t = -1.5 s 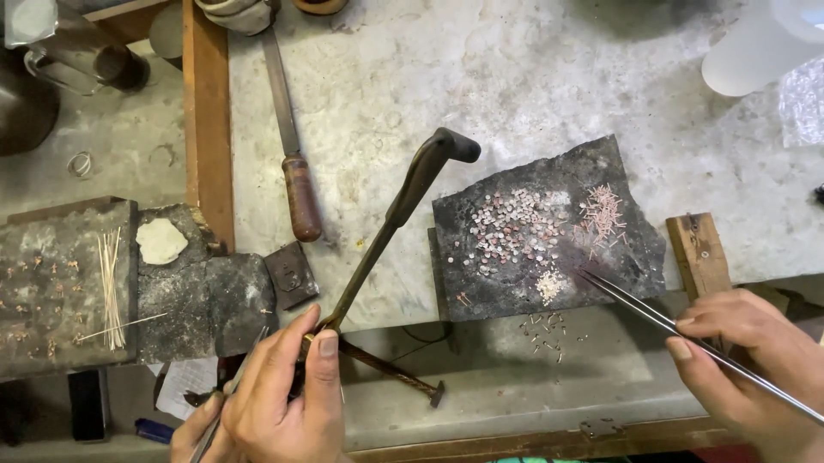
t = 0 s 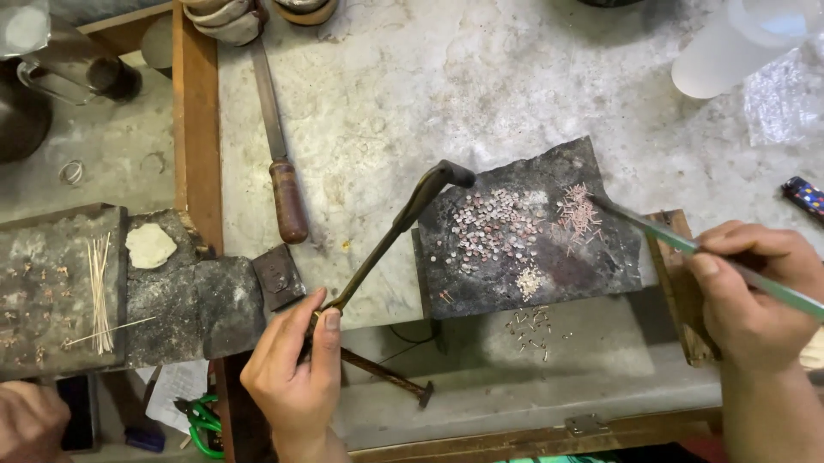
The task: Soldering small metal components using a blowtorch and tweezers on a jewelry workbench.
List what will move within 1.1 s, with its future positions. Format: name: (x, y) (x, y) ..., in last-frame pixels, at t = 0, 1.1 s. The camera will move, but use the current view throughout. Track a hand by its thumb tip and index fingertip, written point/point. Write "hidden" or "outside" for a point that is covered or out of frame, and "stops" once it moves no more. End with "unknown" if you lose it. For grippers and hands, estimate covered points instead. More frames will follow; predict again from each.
brass blowtorch: (368, 264) (350, 232)
long metal tweezers: (715, 257) (686, 205)
left hand: (332, 313)/(320, 295) (331, 286)/(314, 258)
right hand: (697, 254)/(717, 246) (688, 261)/(693, 195)

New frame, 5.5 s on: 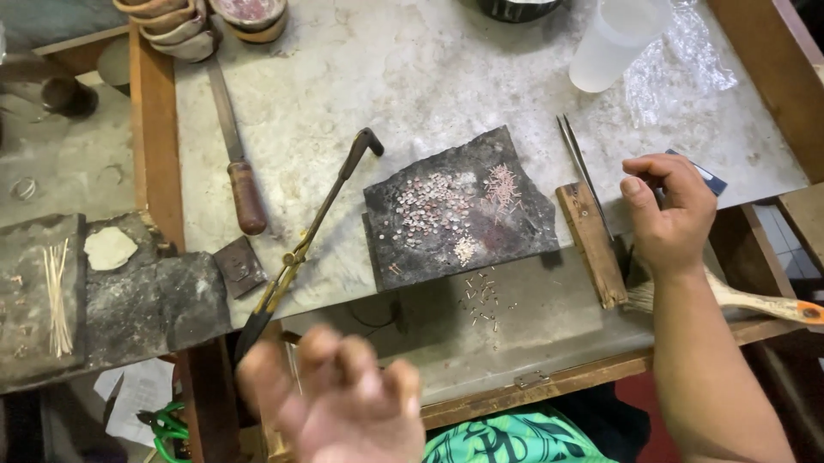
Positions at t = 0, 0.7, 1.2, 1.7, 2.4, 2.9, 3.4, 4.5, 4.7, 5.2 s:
brass blowtorch: (318, 221) (318, 221) (318, 221) (313, 227) (302, 254) (336, 319) (336, 316) (326, 229) (329, 231) (316, 243)
long metal tweezers: (581, 168) (581, 168) (581, 168) (581, 168) (581, 168) (581, 168) (581, 168) (581, 168) (583, 161) (633, 169)
blue polka-dot lighter: (700, 174) (700, 174) (700, 174) (690, 175) (639, 243) (447, 306) (454, 269) (699, 179) stops
left hand: (250, 447)/(296, 319) (301, 413)/(366, 307) (373, 409)/(406, 362) (304, 273)/(278, 248) (295, 307)/(277, 288) (310, 354)/(299, 329) (308, 354)/(289, 336) (289, 272)/(276, 272) (294, 274)/(281, 274) (291, 283)/(279, 282)
right hand: (627, 177)/(625, 170) (632, 177)/(631, 169) (642, 175)/(642, 167) (680, 176)/(691, 154) (646, 245)/(631, 224) (454, 276)/(441, 317) (459, 252)/(446, 273) (620, 193)/(633, 192) (582, 175)/(598, 184) (636, 175)/(645, 160)

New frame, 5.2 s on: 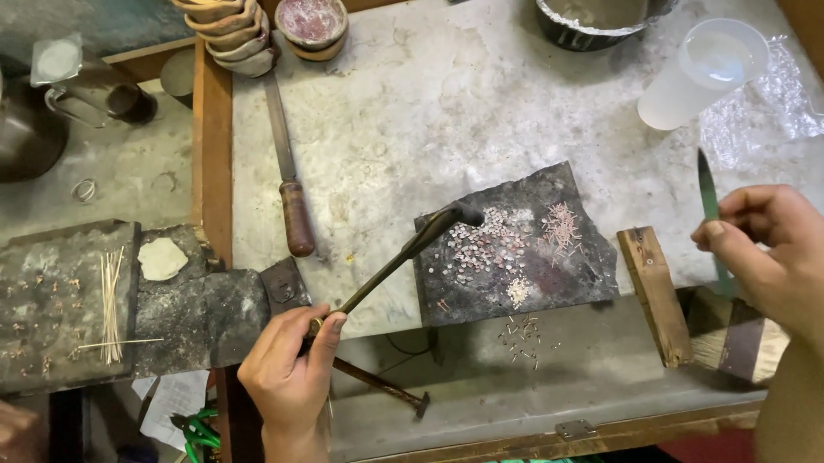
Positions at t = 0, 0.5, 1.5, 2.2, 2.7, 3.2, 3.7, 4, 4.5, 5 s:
brass blowtorch: (372, 283) (408, 305) (400, 303) (404, 299) (375, 290) (397, 296) (396, 296) (388, 298) (396, 298) (399, 298)
long metal tweezers: (713, 225) (728, 283) (664, 304) (647, 295) (649, 293) (657, 304) (647, 304) (642, 305) stops
left hand: (340, 317)/(327, 313) (369, 330)/(353, 324) (360, 329)/(343, 322) (366, 325)/(349, 318) (339, 319)/(324, 313) (357, 324)/(341, 317) (355, 324)/(339, 316) (345, 328)/(329, 315) (356, 326)/(339, 316) (360, 326)/(344, 315)
right hand: (709, 225)/(720, 210) (756, 327)/(715, 277) (621, 302)/(628, 293) (607, 297)/(615, 282) (609, 291)/(621, 276) (614, 303)/(624, 295) (602, 308)/(614, 291) (597, 312)/(607, 297) stops

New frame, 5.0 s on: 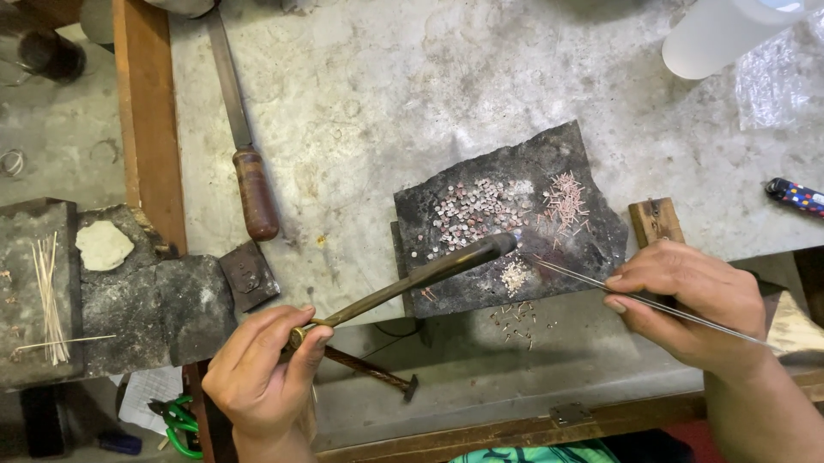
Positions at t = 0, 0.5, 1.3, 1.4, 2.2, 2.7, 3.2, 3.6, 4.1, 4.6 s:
brass blowtorch: (369, 301) (399, 304) (400, 304) (399, 304) (395, 303) (392, 301) (391, 302) (391, 303) (399, 304) (400, 302)
long metal tweezers: (657, 304) (679, 305) (679, 304) (680, 303) (680, 305) (673, 302) (673, 302) (676, 306) (679, 305) (682, 303)
left hand: (329, 329)/(310, 314) (358, 329)/(338, 312) (361, 326)/(340, 312) (360, 327)/(340, 312) (360, 324)/(339, 311) (354, 327)/(334, 312) (354, 326)/(332, 311) (351, 328)/(330, 313) (361, 327)/(339, 312) (363, 325)/(342, 310)
right hand: (600, 300)/(610, 288) (620, 293)/(631, 286) (620, 293)/(633, 282) (619, 292)/(633, 281) (615, 293)/(629, 281) (615, 292)/(626, 280) (618, 292)/(629, 281) (617, 294)/(627, 285) (614, 293)/(625, 279) (616, 291)/(629, 275)

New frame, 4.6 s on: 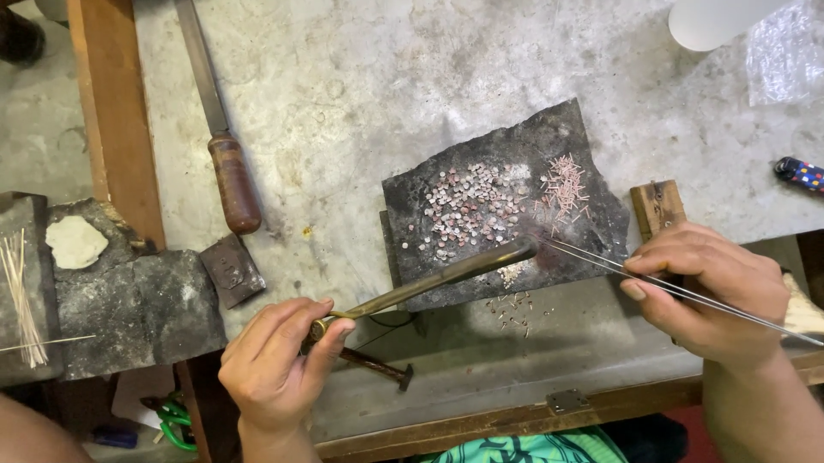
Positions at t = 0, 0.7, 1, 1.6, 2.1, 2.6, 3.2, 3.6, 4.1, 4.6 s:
brass blowtorch: (390, 297) (390, 295) (391, 294) (391, 294) (375, 290) (361, 288) (360, 288) (361, 289) (369, 290) (329, 287)
long metal tweezers: (686, 293) (694, 292) (691, 292) (690, 291) (689, 291) (689, 296) (686, 302) (694, 307) (693, 307) (661, 285)
left hand: (351, 322)/(329, 307) (352, 321)/(330, 307) (351, 318)/(331, 305) (352, 318)/(332, 303) (332, 318)/(315, 306) (320, 318)/(303, 304) (317, 316)/(301, 304) (319, 318)/(303, 305) (327, 318)/(309, 307) (284, 321)/(271, 307)
right hand: (616, 281)/(631, 264) (634, 278)/(644, 266) (632, 279)/(642, 266) (632, 278)/(641, 266) (630, 280)/(639, 265) (631, 286)/(638, 271) (618, 288)/(629, 275) (623, 287)/(633, 280) (623, 293)/(634, 278) (604, 284)/(613, 259)

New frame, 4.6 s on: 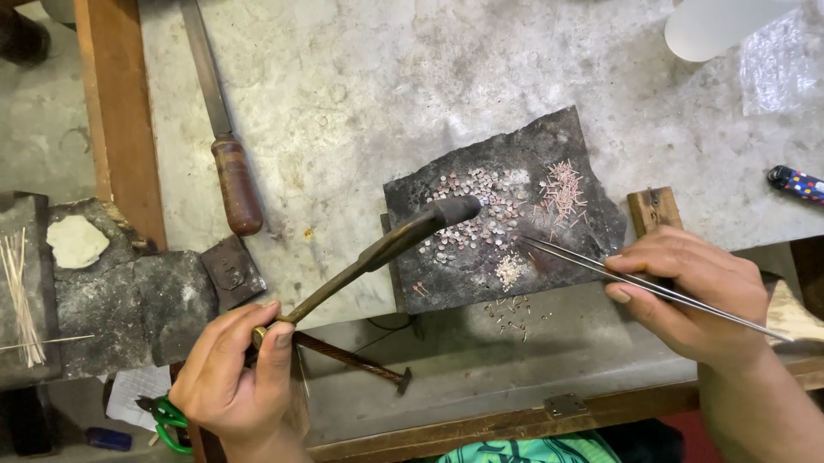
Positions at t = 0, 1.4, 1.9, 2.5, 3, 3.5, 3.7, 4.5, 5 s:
brass blowtorch: (330, 288) (361, 294) (363, 292) (361, 295) (358, 298) (360, 297) stops
long metal tweezers: (657, 289) (669, 292) (679, 298) (663, 288) (667, 289) (665, 294) (663, 306) (636, 352) (635, 351)
left hand: (285, 321)/(272, 307) (316, 320)/(302, 306) (319, 318)/(304, 307) (316, 321)/(299, 307) (309, 322)/(296, 309) (313, 322)/(297, 308) (316, 321)/(300, 307) (323, 316)/(306, 305) (322, 315)/(306, 304)
right hand: (601, 288)/(610, 263) (607, 283)/(616, 263) (613, 283)/(619, 270) (609, 285)/(613, 262) (609, 287)/(615, 262) (604, 288)/(612, 266) (601, 291)/(611, 274) (595, 327)/(608, 317) (593, 323)/(608, 312)

